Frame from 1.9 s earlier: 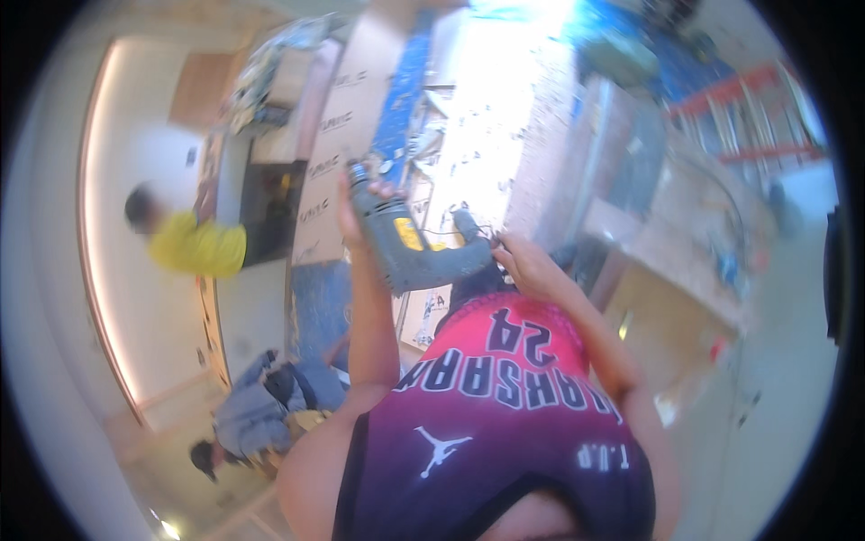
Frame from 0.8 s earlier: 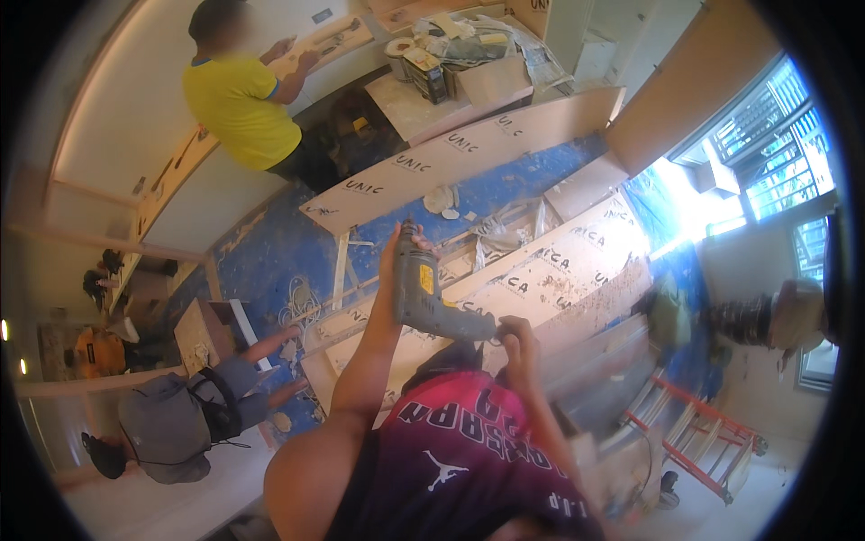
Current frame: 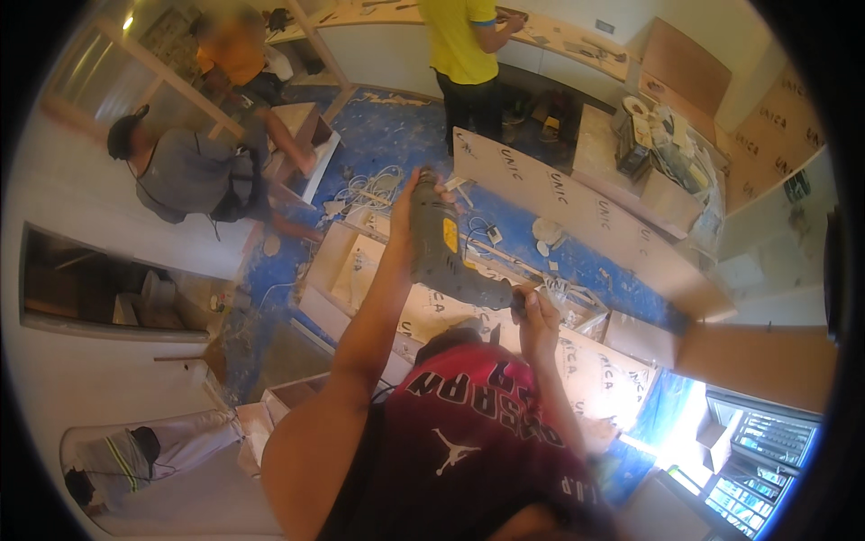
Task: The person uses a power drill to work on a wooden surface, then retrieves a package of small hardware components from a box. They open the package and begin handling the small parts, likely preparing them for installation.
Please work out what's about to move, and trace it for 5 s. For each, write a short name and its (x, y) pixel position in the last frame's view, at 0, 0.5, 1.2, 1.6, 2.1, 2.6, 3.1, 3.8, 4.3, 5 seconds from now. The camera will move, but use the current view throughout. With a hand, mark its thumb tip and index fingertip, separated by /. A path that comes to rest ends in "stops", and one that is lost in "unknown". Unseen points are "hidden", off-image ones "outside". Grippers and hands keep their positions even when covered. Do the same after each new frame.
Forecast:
grey and yellow power drill: (442, 248) (489, 271) (538, 349) (535, 374) (531, 371) (531, 371) hidden hidden hidden hidden
left hand: (411, 171)/(433, 180) (492, 190)/(510, 207) (517, 277)/(517, 279) (339, 306)/(337, 308) (389, 306)/(386, 309) (486, 264)/(484, 266) (608, 193)/(604, 196) (671, 176)/(648, 174) (691, 166)/(671, 157) (677, 197)/(670, 188)
right hand: (530, 294)/(512, 289) (520, 345)/(529, 322) (516, 371)/(521, 371) (515, 377)/(517, 380) (497, 387)/(511, 392) (530, 427)/(534, 426) (609, 365)/(608, 363) (694, 219)/(708, 207) (689, 187)/(688, 169) (703, 181)/(699, 175)

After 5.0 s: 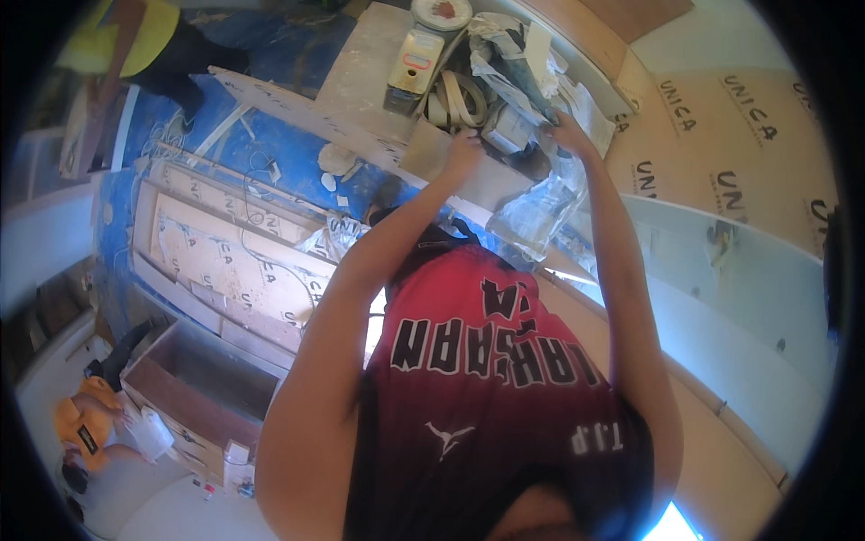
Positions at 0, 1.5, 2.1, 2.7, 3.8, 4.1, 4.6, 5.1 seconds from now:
newspaper bundle with grey sheet and scraps: (516, 68) (518, 75) (522, 75) (520, 76) (516, 76) (514, 77) (516, 75) (533, 80)
small white carton: (506, 130) (399, 102) (354, 84) stops
dark blue and yellow hardware packet: hidden hidden hidden hidden (410, 118) (406, 129) (492, 134) (479, 123)
left hand: (482, 151)/(476, 133) (379, 137)/(356, 94) (355, 110)/(330, 85) (490, 157)/(505, 162) (409, 99)/(414, 104) (404, 113)/(412, 115) (491, 143)/(494, 129) (499, 136)/(508, 128)
right hand: (543, 128)/(541, 114) (539, 132)/(536, 109) (545, 136)/(548, 117) (540, 125)/(529, 103) (542, 129)/(539, 105) (543, 126)/(539, 106) (542, 124)/(535, 112) (542, 115)/(523, 91)

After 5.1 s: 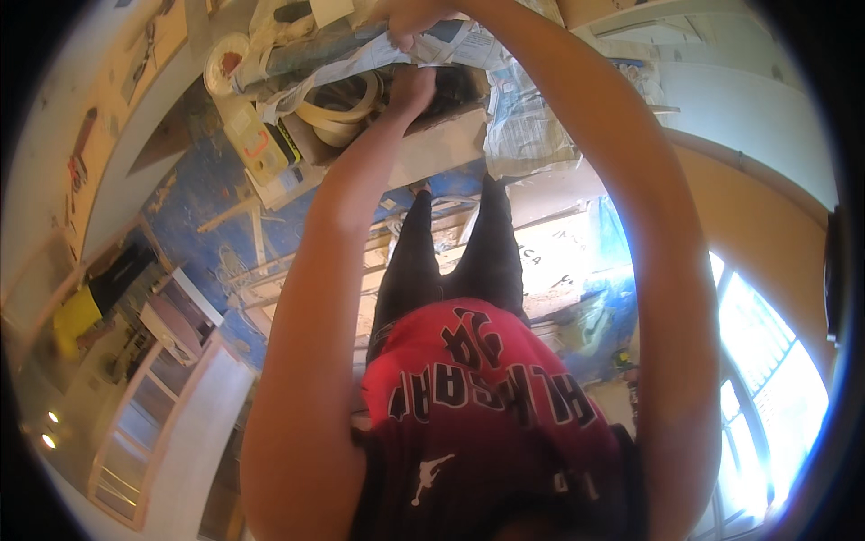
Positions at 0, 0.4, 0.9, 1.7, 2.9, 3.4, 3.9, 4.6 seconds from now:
newspaper bundle with grey sheet and scraps: (345, 43) (328, 48) (334, 46) (335, 53) (321, 46) (451, 17) (437, 17) outside
dark blue and yellow hardware packet: (376, 115) (360, 119) (435, 85) hidden hidden hidden hidden hidden
clear packets of metal hinges: hidden hidden hidden (441, 83) (396, 100) (363, 85) (361, 81) (371, 67)
left hand: (430, 74)/(430, 57) (316, 113)/(327, 107) (435, 97)/(436, 95) (439, 85)/(429, 88) (378, 66)/(371, 60) (353, 45)/(350, 34) (353, 48)/(354, 36) (356, 33)/(354, 27)
right hand: (413, 43)/(374, 38) (407, 48)/(361, 35) (418, 39)/(375, 26) (430, 36)/(406, 30) (396, 39)/(373, 34) (385, 124)/(377, 103) (406, 73)/(404, 59) (397, 109)/(403, 107)

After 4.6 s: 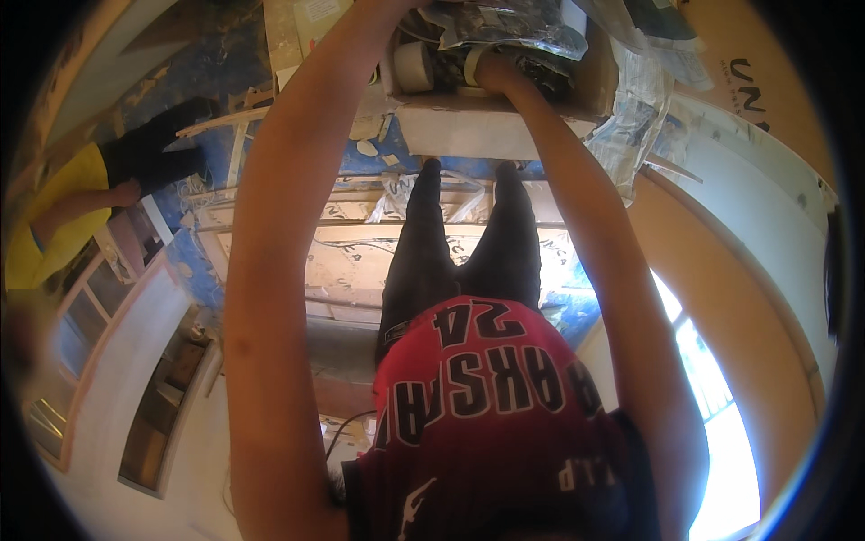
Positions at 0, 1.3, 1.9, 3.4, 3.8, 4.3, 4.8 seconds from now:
newspaper bundle with grey sheet and scraps: (642, 24) (636, 9) (621, 8) outside outside outside outside
clear packets of metal hinges: (511, 24) (508, 14) (509, 39) (447, 144) (337, 172) (273, 158) outside
left hand: outside outside outside (450, 137)/(446, 120) (298, 174)/(313, 157) (218, 145)/(249, 90) outside
right hand: (474, 73)/(478, 73) (470, 67)/(467, 62) (567, 54)/(556, 58) (496, 160)/(500, 120) (642, 89)/(632, 71) (615, 64)/(632, 71) (569, 26)/(595, 20)

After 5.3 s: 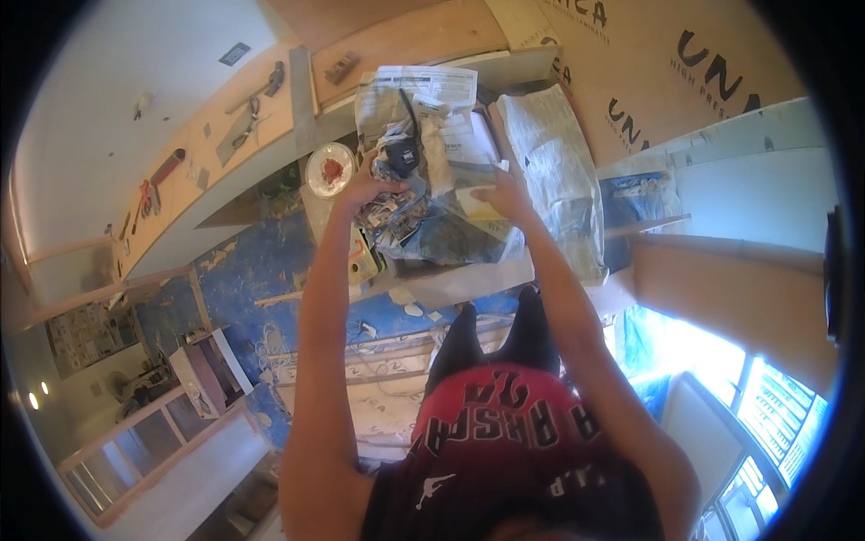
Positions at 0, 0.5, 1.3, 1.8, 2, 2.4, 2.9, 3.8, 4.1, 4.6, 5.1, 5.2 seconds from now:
newspaper bundle with grey sheet and scraps: (435, 176) (434, 176) (431, 163) (522, 143) (541, 158) (544, 161) (552, 156) (550, 154) (566, 155) (548, 175) stops
clear packets of metal hinges: (392, 206) (394, 218) (398, 231) (501, 214) (541, 211) (584, 216) (583, 210) (560, 248) (511, 310) (437, 344) (411, 360) (410, 362)
bunch of large cream tape rolls: hidden hidden hidden hidden (424, 185) (424, 185) (424, 185) (424, 185) (424, 185) (424, 185) (406, 185) (394, 180)
left hand: (405, 189)/(378, 152) (406, 192)/(386, 165) (402, 210)/(361, 171) (514, 185)/(475, 147) (570, 177)/(540, 134) (599, 198)/(560, 159) (599, 191)/(562, 157) (542, 228)/(538, 214) (480, 298)/(491, 286) (402, 338)/(421, 316) (377, 359)/(395, 341) (376, 361)/(393, 344)
right hand: (471, 194)/(483, 166) (460, 184)/(481, 158) (470, 179)/(461, 166) (563, 151)/(557, 136) (569, 152)/(565, 138) (593, 177)/(594, 167) (604, 180)/(611, 177) (600, 174)/(618, 158) (614, 185)/(623, 170) (500, 217)/(500, 190) (406, 203)/(421, 184) (389, 205)/(404, 187)

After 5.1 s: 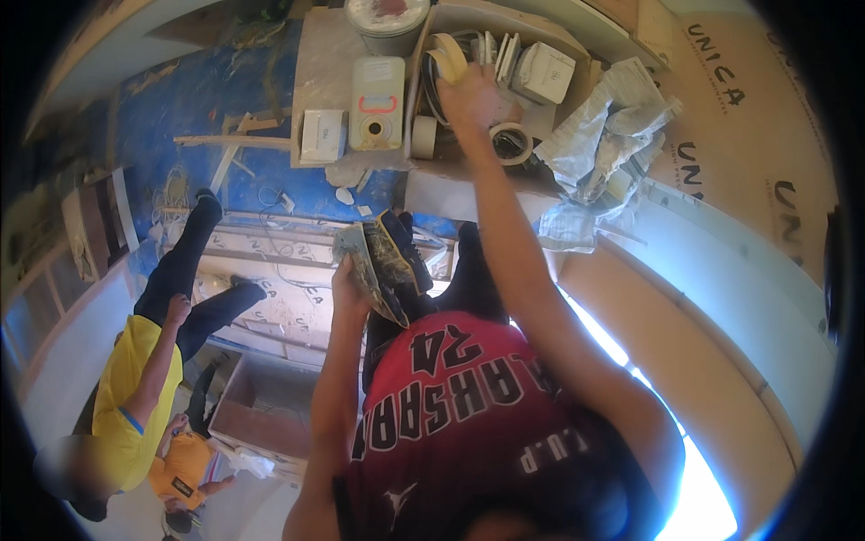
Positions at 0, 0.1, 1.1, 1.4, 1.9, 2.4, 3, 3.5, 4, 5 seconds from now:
dark blue and yellow hardware packet: hidden hidden hidden hidden (506, 150) (506, 150) (516, 133) (442, 224) (415, 262) hidden
dark blue and yellow hardware packet: hidden hidden hidden hidden hidden hidden hidden (493, 159) (476, 155) (570, 305)
clear packets of metal hinges: (383, 265) (379, 267) (370, 268) (377, 281) (371, 277) (379, 238) (379, 206) (372, 266) (375, 274) (467, 148)
bunch of large cream tape rolls: (447, 65) (439, 54) (431, 89) stops
small white tape roll: (510, 143) (510, 143) (510, 143) (495, 147) (486, 108) (486, 108) (486, 108) (486, 108) (486, 108) hidden
left hand: (343, 257)/(364, 237) (339, 259)/(358, 240) (339, 260)/(354, 243) (343, 271)/(356, 253) (326, 271)/(348, 252) (338, 241)/(353, 225) (334, 215)/(357, 195) (328, 255)/(357, 239) (333, 261)/(362, 243) (471, 142)/(462, 125)
right hand: (444, 84)/(470, 73) (425, 76)/(452, 66) (508, 67)/(550, 44) (495, 133)/(505, 105) (518, 107)/(525, 98) (523, 140)/(525, 134) (554, 145)/(540, 132) (479, 223)/(456, 210) (493, 159)/(489, 145) (575, 310)/(577, 308)

